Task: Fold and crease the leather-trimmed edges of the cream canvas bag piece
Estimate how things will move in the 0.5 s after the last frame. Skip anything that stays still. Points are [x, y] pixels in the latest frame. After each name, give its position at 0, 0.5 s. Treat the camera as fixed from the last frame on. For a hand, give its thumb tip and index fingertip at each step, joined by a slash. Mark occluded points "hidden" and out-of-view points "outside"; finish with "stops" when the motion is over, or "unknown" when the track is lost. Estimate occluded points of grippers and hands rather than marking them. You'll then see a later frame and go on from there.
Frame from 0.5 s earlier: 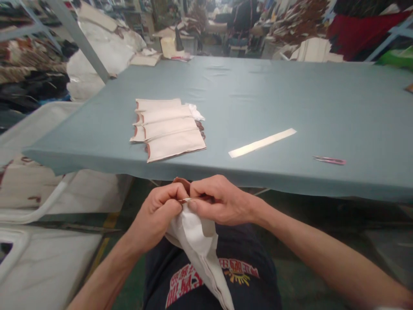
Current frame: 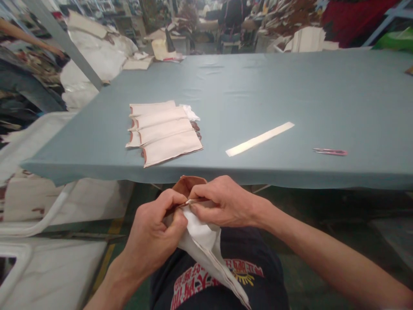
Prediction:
left hand: [176, 209]/[188, 211] [180, 214]/[202, 212]

